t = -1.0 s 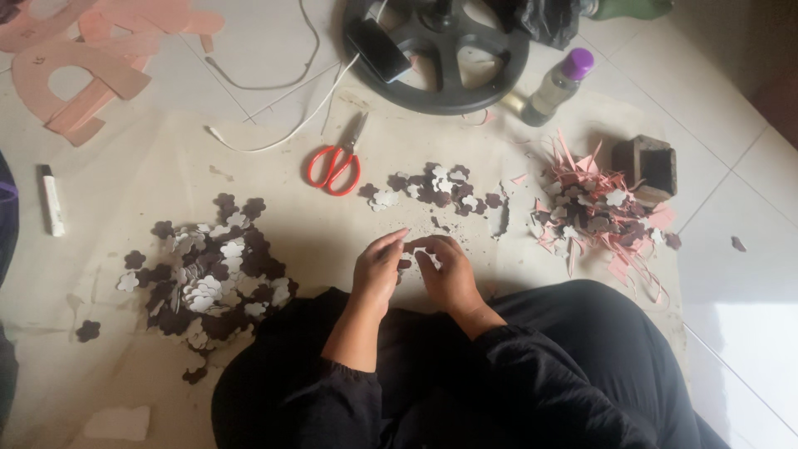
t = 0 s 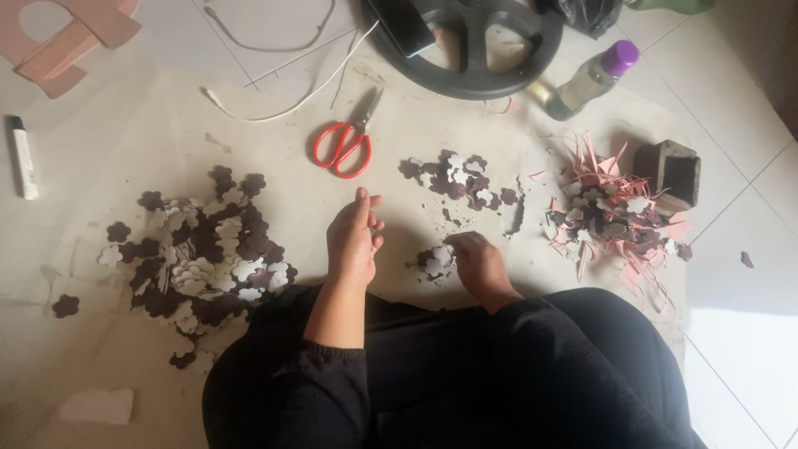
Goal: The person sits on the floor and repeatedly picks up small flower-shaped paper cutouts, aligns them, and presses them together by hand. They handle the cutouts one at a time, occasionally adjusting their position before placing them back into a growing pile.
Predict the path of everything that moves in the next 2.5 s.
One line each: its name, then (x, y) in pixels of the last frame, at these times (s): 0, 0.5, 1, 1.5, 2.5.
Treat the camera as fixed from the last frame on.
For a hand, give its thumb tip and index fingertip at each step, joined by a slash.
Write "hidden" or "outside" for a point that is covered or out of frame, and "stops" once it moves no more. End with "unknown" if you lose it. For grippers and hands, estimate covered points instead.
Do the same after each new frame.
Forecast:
dark brown flower cutout: (450, 251) (424, 248) (428, 249) (429, 248) (429, 242)
left hand: (362, 191)/(379, 201) (412, 246)/(411, 257) (430, 254)/(427, 255) (423, 242)/(430, 248) (437, 248)/(428, 251)
right hand: (454, 244)/(443, 237) (435, 257)/(438, 251) (443, 251)/(442, 238) (424, 255)/(425, 258) (443, 236)/(435, 236)

